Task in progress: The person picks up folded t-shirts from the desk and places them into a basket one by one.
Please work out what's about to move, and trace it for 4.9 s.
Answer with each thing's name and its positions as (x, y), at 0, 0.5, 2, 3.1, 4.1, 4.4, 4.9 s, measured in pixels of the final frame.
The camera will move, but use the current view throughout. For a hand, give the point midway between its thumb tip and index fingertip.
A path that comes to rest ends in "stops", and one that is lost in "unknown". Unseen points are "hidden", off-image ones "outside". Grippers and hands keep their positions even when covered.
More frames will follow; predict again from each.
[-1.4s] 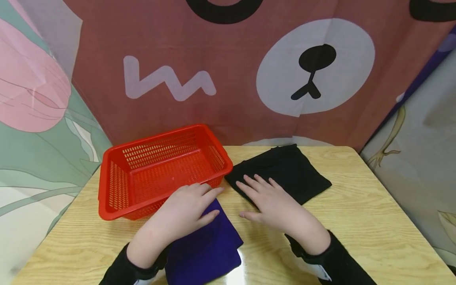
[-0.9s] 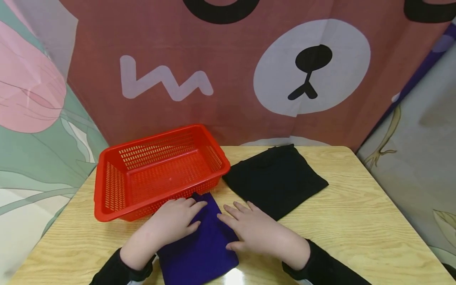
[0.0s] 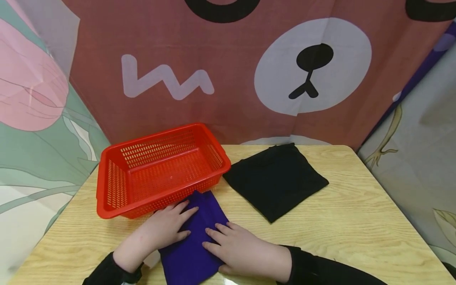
folded purple t-shirt: (196, 239) (200, 239) (214, 240) (216, 240) (215, 241) (215, 240) (215, 235)
left hand: (196, 222) (198, 223) (201, 236) (210, 212) (207, 211) (205, 212) (197, 210)
right hand: (212, 260) (220, 254) (240, 232) (238, 220) (238, 214) (240, 215) (239, 204)

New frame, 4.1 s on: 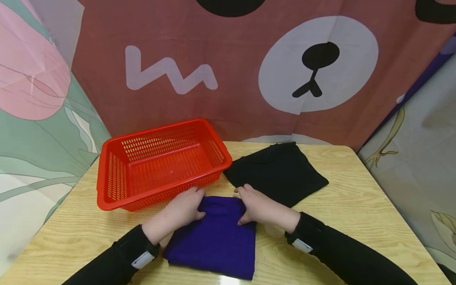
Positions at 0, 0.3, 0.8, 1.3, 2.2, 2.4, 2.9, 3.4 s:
folded purple t-shirt: (215, 236) (215, 236) (216, 230) (215, 211) (200, 163) (196, 160) (181, 144) (173, 155)
left hand: (207, 206) (205, 207) (197, 205) (192, 194) (168, 155) (162, 148) (142, 133) (139, 144)
right hand: (238, 211) (240, 211) (239, 200) (242, 181) (230, 132) (225, 126) (208, 112) (197, 128)

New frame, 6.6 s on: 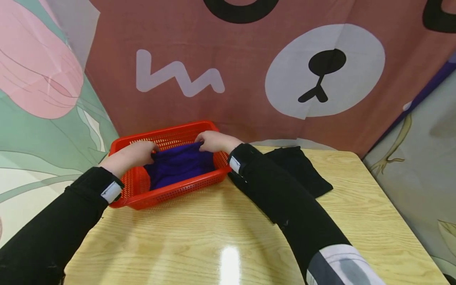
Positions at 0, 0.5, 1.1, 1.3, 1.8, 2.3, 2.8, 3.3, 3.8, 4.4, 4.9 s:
folded black t-shirt: (294, 170) (294, 170) (294, 170) (294, 170) (294, 170) (294, 170) (294, 170) (294, 170) (279, 182) (281, 185) (283, 194)
left hand: (158, 157) (159, 157) (167, 153) (171, 148) (193, 154) (220, 175) (242, 197) (261, 208) (273, 200) (272, 206) (268, 214)
right hand: (198, 147) (200, 146) (199, 146) (197, 147) (213, 155) (256, 160) (285, 184) (299, 190) (299, 193) (299, 201) (297, 213)

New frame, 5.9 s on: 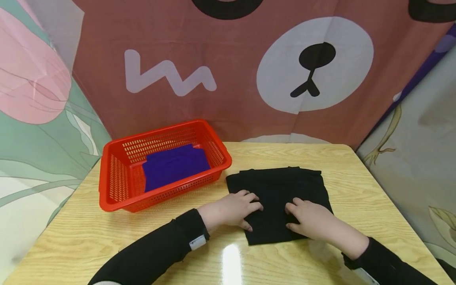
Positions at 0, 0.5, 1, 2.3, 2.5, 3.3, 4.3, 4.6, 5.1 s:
folded black t-shirt: (279, 203) (281, 205) (284, 205) (284, 204) (285, 204) (286, 203) (276, 193) (270, 183) (265, 166)
left hand: (260, 219) (263, 189) (256, 178) (255, 170) (257, 169) (261, 170) (245, 160) (236, 155) (228, 139)
right hand: (289, 223) (294, 191) (293, 172) (294, 171) (296, 171) (308, 169) (314, 161) (312, 156) (311, 140)

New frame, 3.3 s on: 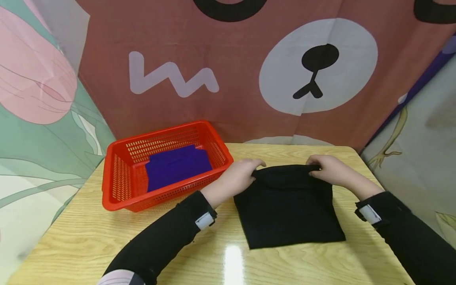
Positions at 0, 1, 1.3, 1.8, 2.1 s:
folded black t-shirt: (286, 205) (276, 195) (269, 184) (264, 168) (256, 160)
left hand: (262, 172) (246, 162) (237, 157) (228, 140) (219, 131)
right hand: (310, 171) (316, 164) (314, 158) (312, 142) (302, 131)

